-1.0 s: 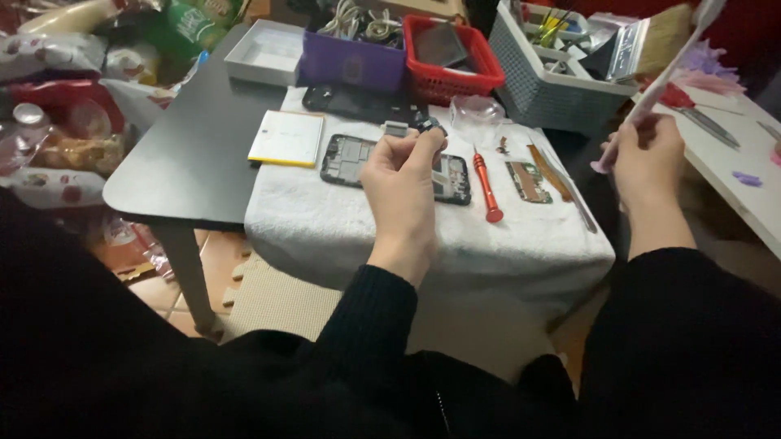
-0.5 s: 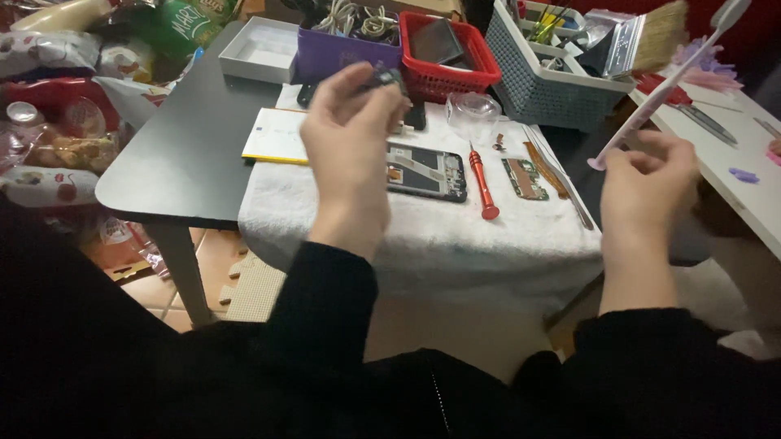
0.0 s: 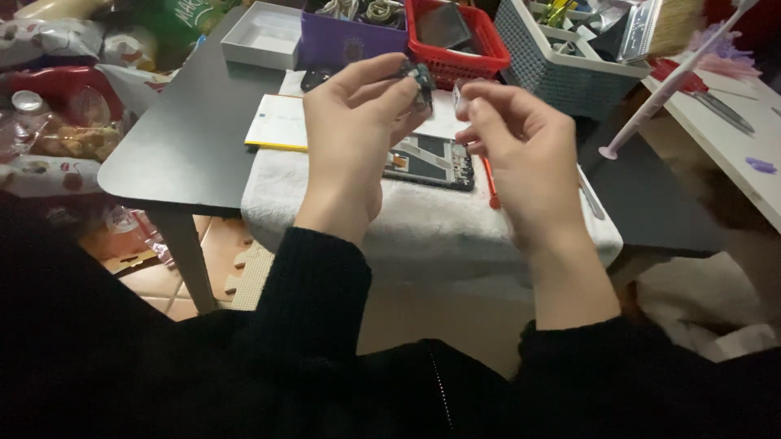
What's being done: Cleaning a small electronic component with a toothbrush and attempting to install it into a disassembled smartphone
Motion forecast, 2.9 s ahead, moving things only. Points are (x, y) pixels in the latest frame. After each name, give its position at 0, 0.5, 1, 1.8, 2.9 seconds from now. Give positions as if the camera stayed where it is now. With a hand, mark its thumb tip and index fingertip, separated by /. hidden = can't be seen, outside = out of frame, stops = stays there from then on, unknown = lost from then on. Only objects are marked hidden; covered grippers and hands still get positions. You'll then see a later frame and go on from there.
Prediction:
small circuit board: (419, 80) (384, 84) (331, 80) (331, 75) (485, 151)
left hand: (414, 79)/(407, 59) (379, 94)/(368, 70) (322, 88)/(319, 78) (322, 89)/(318, 73) (452, 160)/(467, 151)
right hand: (473, 103)/(458, 89) (398, 187)/(425, 98) (411, 189)/(424, 98) (465, 163)/(487, 64) (495, 146)/(490, 130)

